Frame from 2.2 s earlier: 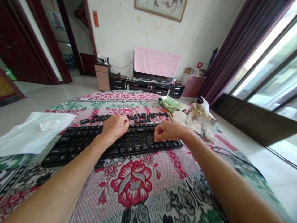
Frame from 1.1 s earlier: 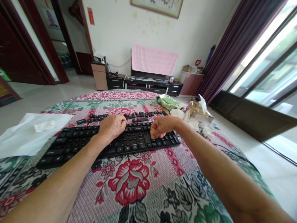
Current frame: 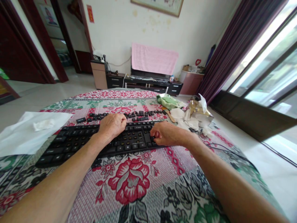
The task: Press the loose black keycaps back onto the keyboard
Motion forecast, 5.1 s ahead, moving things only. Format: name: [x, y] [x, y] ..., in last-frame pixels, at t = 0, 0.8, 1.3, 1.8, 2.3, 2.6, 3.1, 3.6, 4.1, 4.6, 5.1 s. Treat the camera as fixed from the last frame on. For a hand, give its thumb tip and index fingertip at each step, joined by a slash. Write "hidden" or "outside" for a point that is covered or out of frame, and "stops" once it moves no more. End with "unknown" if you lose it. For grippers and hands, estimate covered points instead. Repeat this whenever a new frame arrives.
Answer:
wide black keycap: hidden hidden [153, 131] [144, 123] [142, 124] [142, 123] [154, 135] [151, 136] hidden hidden hidden
left hand: [125, 121]/[125, 123] [125, 121]/[125, 122] [131, 120]/[131, 120] [142, 124]/[143, 123] [141, 123]/[143, 122] [141, 124]/[142, 122] [142, 127]/[144, 126] [147, 134]/[151, 136] [151, 139]/[152, 137] stops
right hand: [158, 139]/[154, 140] [158, 138]/[153, 139] [156, 133]/[153, 132] [146, 124]/[148, 123] [144, 127]/[145, 124] [144, 126]/[143, 123] [157, 134]/[155, 136] [155, 136]/[155, 141] stops

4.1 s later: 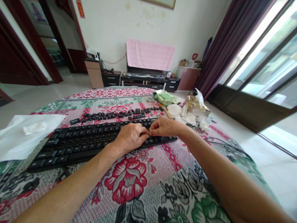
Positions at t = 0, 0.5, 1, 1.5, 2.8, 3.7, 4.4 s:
wide black keycap: hidden hidden hidden hidden [134, 121] [132, 137] [133, 138]
left hand: [148, 136]/[148, 135] [148, 135]/[148, 135] [148, 134]/[147, 135] [147, 134]/[148, 136] [135, 122]/[134, 121] [131, 135]/[133, 137] [131, 138]/[131, 140]
right hand: [153, 134]/[154, 137] [152, 134]/[153, 136] [153, 134]/[153, 136] [153, 134]/[154, 137] [139, 124]/[136, 123] [138, 140]/[137, 140] [140, 139]/[135, 140]

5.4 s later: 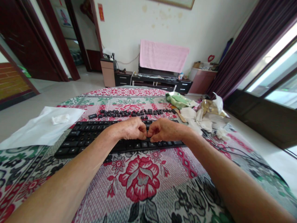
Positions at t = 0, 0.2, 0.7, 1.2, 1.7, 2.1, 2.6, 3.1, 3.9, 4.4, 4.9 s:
wide black keycap: [148, 138] [147, 138] [146, 138] [147, 137] [147, 136] [145, 161] [138, 155] [150, 125] [152, 128] [150, 124] [146, 121]
left hand: [144, 138]/[144, 139] [144, 139]/[144, 140] [143, 139]/[142, 140] [141, 143]/[143, 141] [142, 137]/[144, 140] [142, 135]/[142, 138] [144, 128]/[144, 131] [150, 124]/[146, 127] [146, 131]/[150, 127] [148, 128]/[149, 121] [147, 116]/[145, 115]
right hand: [154, 141]/[150, 140] [154, 141]/[149, 139] [152, 138]/[146, 140] [154, 133]/[148, 136] [155, 134]/[149, 136] [156, 148]/[148, 147] [148, 153]/[140, 154] [155, 133]/[153, 133] [159, 134]/[155, 129] [154, 126]/[149, 121] [148, 121]/[146, 121]

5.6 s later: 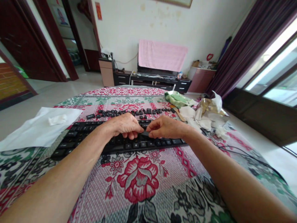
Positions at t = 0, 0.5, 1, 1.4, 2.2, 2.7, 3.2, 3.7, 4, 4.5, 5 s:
wide black keycap: [145, 134] [145, 136] [144, 138] [144, 138] [145, 138] [145, 127] [143, 117] stops
left hand: [144, 132]/[139, 134] [145, 134]/[139, 137] [144, 137]/[140, 138] [144, 137]/[141, 139] [143, 138]/[142, 140] [141, 130]/[140, 131] [133, 117]/[131, 119] stops
right hand: [152, 135]/[148, 137] [154, 139]/[149, 139] [152, 140]/[147, 138] [152, 137]/[148, 140] [151, 137]/[147, 139] [151, 127]/[149, 130] [148, 117]/[147, 118] [147, 119]/[145, 119] [140, 138]/[135, 139] [139, 139]/[138, 142] [137, 137]/[141, 141]

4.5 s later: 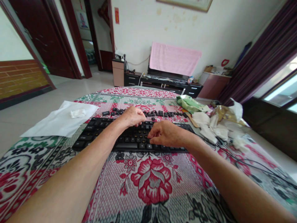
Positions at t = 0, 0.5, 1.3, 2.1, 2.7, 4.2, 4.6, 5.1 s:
wide black keycap: [155, 119] [155, 119] [155, 119] [154, 119] [154, 116] [144, 140] [144, 140] hidden
left hand: [147, 119]/[145, 121] [146, 119]/[144, 121] [140, 112]/[138, 113] [139, 111]/[137, 111] [136, 112]/[136, 113] [141, 129]/[139, 130] [143, 138]/[137, 138] [143, 140]/[141, 140]
right hand: [153, 140]/[151, 143] [152, 138]/[155, 143] [157, 121]/[155, 123] [157, 119]/[155, 121] [157, 118]/[154, 117] [147, 144]/[144, 139] [147, 143]/[146, 141] [148, 143]/[148, 141]

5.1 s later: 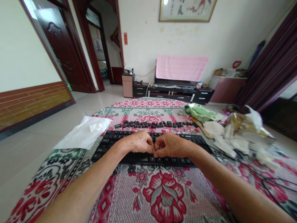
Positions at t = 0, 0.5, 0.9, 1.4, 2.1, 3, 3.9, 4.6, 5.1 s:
left hand: [153, 153]/[151, 153] [154, 152]/[151, 152] [153, 152]/[151, 152] [154, 151]/[151, 152] [156, 151]/[153, 152] [153, 152]/[151, 152] [141, 136]/[141, 137] [121, 129]/[123, 129] [107, 127]/[109, 128]
right hand: [157, 156]/[158, 154] [158, 153]/[157, 154] [158, 154]/[157, 154] [158, 152]/[159, 154] [159, 152]/[163, 155] [157, 151]/[161, 153] [162, 144]/[159, 145] [167, 141]/[162, 140] [165, 141]/[161, 140]

